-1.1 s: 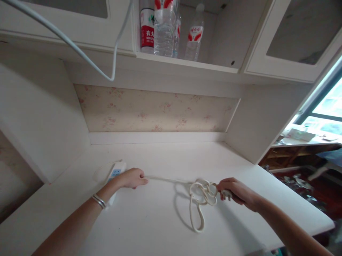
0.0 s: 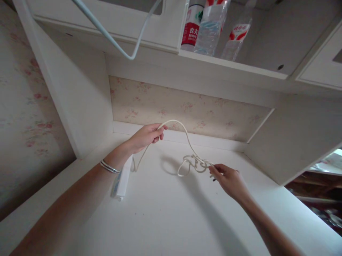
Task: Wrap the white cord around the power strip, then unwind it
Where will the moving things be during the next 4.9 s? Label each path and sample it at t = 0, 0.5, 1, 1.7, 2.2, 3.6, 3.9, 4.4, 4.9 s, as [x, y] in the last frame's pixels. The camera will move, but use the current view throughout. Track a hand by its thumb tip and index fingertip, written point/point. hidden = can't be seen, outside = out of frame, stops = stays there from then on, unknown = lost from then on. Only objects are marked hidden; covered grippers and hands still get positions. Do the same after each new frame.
white power strip with blue sockets: [122, 178] hidden hidden hidden hidden [114, 184] stops
white power cord with plug: [194, 163] [187, 184] [187, 177] [208, 167] [219, 174] [192, 162] [193, 159] [192, 178] [178, 175]
left hand: [165, 131]/[168, 130] [176, 130]/[176, 131] [180, 138]/[182, 137] [160, 154]/[162, 150] [152, 145]/[154, 147] [177, 179]/[188, 175] [177, 181]/[186, 180] [179, 172]/[185, 163] [172, 162]/[172, 167]
right hand: [211, 166]/[211, 171] [202, 179]/[203, 188] [201, 176]/[200, 177] [222, 164]/[219, 165] [236, 170]/[233, 169] [203, 151]/[190, 143] [198, 140]/[189, 136] [183, 164]/[177, 156] [189, 182]/[181, 177]

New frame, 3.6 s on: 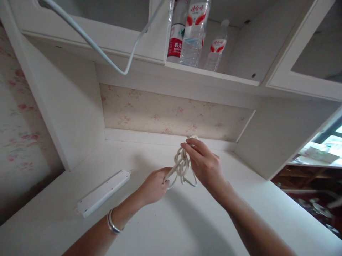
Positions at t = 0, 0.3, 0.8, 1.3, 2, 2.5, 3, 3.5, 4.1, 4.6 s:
white power strip with blue sockets: [104, 193] [104, 193] [104, 193] [104, 193] [104, 193] [104, 193] [119, 198] [119, 206] [97, 203] [101, 191]
white power cord with plug: [182, 164] [184, 162] [185, 180] [171, 178] [169, 182] [171, 175] [188, 164] [184, 167] [191, 184] [209, 177]
left hand: [170, 182]/[180, 177] [170, 185]/[179, 182] [172, 175]/[176, 167] [165, 166]/[165, 171] [170, 170]/[170, 175] [174, 174]/[173, 176] [170, 187]/[170, 185] [179, 186]/[173, 179] [150, 165]/[150, 165] [149, 170]/[145, 173]
right hand: [191, 153]/[180, 147] [187, 143]/[179, 140] [175, 167]/[169, 160] [181, 184]/[173, 180] [171, 188]/[175, 177] [173, 176]/[173, 172] [192, 168]/[189, 171] [186, 172]/[183, 171] [206, 185]/[206, 188] [227, 179]/[228, 185]

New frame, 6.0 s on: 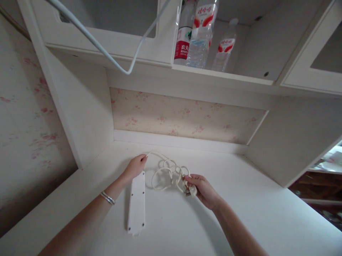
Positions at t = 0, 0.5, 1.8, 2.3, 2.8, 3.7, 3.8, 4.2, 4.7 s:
white power strip with blue sockets: [137, 202] [110, 162] [113, 162] [115, 168] stops
white power cord with plug: [172, 175] [167, 163] [163, 152] [160, 155] stops
left hand: [147, 157]/[149, 160] [140, 150]/[143, 149] [119, 165]/[112, 164] [144, 173]/[145, 169] [176, 202]/[181, 201] [174, 204]/[179, 201] stops
right hand: [185, 177]/[187, 185] [176, 167]/[175, 173] [171, 160]/[168, 157] [170, 174]/[168, 178] [159, 213]/[151, 200] [156, 216]/[148, 200] stops

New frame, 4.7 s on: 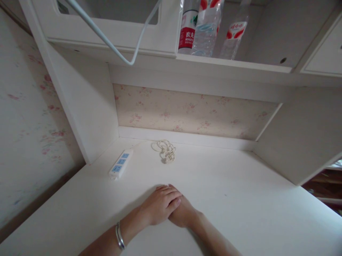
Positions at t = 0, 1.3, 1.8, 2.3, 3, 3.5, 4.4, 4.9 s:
left hand: [180, 200]/[185, 197] [180, 200]/[185, 196] [180, 200]/[185, 196] [180, 200]/[185, 197] [180, 200]/[185, 197] [180, 200]/[185, 196] [178, 197]/[183, 193] [159, 181]/[163, 181]
right hand: [161, 210]/[154, 195] [161, 210]/[154, 196] [162, 209]/[154, 195] [162, 210]/[154, 196] [162, 210]/[154, 196] [162, 210]/[154, 196] [163, 203]/[158, 196] [172, 167]/[170, 157]

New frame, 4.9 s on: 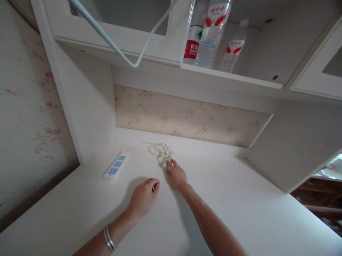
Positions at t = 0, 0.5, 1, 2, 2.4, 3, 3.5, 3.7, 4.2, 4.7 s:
white power cord with plug: [162, 154] [162, 158] [167, 172] [166, 174] [163, 171] [162, 172] [164, 172] stops
left hand: [157, 185]/[160, 186] [162, 189]/[166, 191] [164, 187]/[165, 178] [168, 188]/[164, 184] [162, 183]/[164, 181] [164, 185]/[168, 182] [164, 183]/[167, 181] [165, 184]/[165, 182] [165, 189]/[167, 186] [167, 187]/[168, 186]
right hand: [169, 171]/[167, 161] [169, 171]/[170, 167] [176, 181]/[172, 178] [181, 176]/[174, 177] [176, 177]/[172, 173] [176, 176]/[170, 173] [175, 177]/[172, 171] [175, 178]/[172, 173] [174, 180]/[170, 176] [171, 178]/[168, 177]

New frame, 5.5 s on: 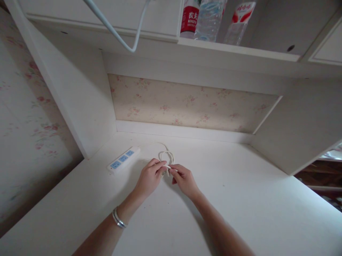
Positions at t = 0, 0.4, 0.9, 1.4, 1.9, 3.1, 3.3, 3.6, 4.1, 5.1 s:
left hand: [164, 167]/[168, 163] [166, 167]/[169, 166] [160, 162]/[161, 161] [168, 174]/[170, 173] [170, 187]/[170, 174] [158, 172]/[156, 174] [158, 171]/[157, 174] [163, 175]/[162, 177] [165, 173]/[168, 176] [164, 174]/[170, 168]
right hand: [172, 170]/[167, 167] [171, 172]/[171, 170] [173, 172]/[170, 164] [183, 163]/[181, 161] [180, 164]/[179, 164] [174, 177]/[172, 165] [176, 173]/[174, 167] [175, 173]/[174, 166] [174, 174]/[171, 166] [173, 175]/[170, 168]

